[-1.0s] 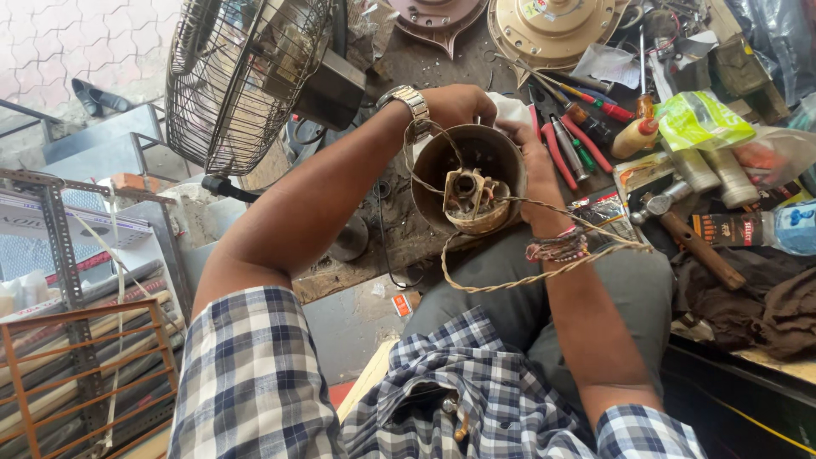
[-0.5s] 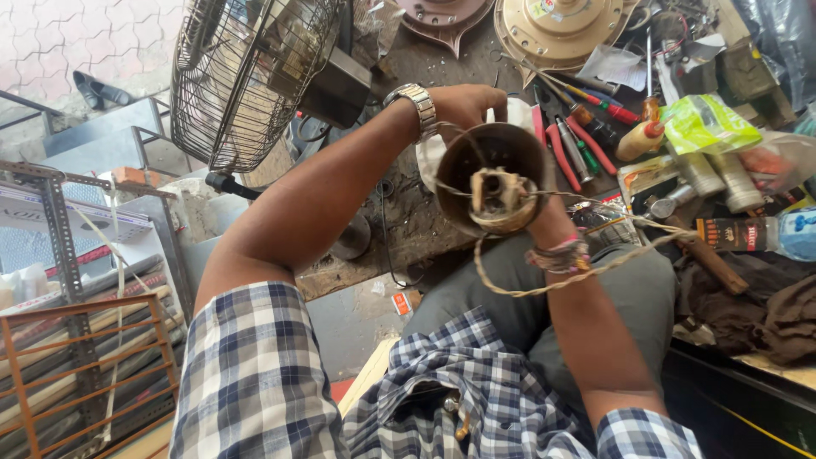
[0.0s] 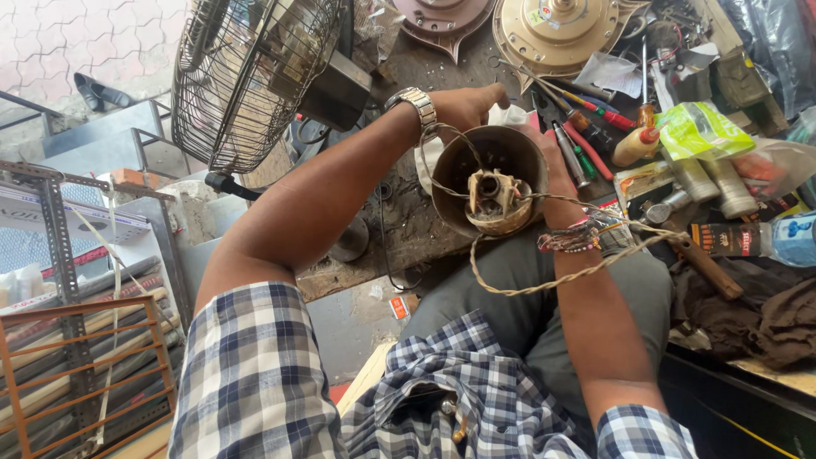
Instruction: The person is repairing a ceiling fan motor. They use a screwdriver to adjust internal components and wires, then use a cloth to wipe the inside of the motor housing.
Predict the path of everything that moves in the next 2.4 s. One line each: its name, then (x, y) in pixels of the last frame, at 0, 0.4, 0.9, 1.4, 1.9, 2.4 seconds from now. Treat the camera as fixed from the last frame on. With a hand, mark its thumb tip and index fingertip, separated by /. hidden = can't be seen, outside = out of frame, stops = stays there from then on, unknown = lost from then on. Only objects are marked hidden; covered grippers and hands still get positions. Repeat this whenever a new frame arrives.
ceiling fan assembly with metal canopy, twisted wire and white cloth-wrapped motor: (490, 181) (523, 176) (476, 170) (487, 177) (525, 147) hidden
left hand: (496, 152)/(506, 104) (493, 158)/(518, 130) (481, 139)/(493, 130) (474, 154)/(505, 129) (477, 58)/(492, 52) (494, 59)/(498, 44)
right hand: (509, 145)/(503, 127) (519, 152)/(516, 136) (548, 322)/(579, 251) (513, 204)/(514, 180) (622, 91)/(657, 108) unknown

